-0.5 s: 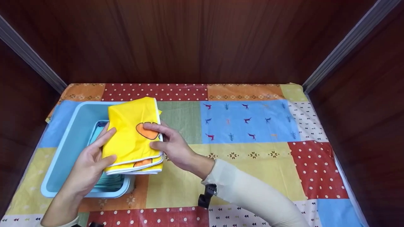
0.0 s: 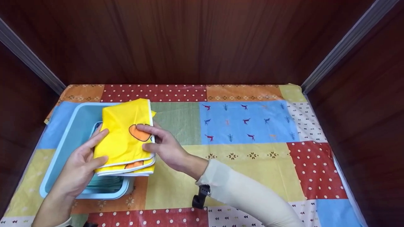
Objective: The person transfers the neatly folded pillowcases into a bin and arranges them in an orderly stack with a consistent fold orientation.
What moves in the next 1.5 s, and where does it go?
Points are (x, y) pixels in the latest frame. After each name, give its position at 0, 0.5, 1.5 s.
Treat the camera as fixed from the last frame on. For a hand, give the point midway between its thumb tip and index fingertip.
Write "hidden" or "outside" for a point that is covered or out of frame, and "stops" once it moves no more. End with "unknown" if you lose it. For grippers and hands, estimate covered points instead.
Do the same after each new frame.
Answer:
folded yellow pillowcase with orange print: (126, 138) (116, 140) (105, 145)
left hand: (113, 140) (103, 142) (92, 148)
right hand: (142, 133) (132, 135) (119, 142)

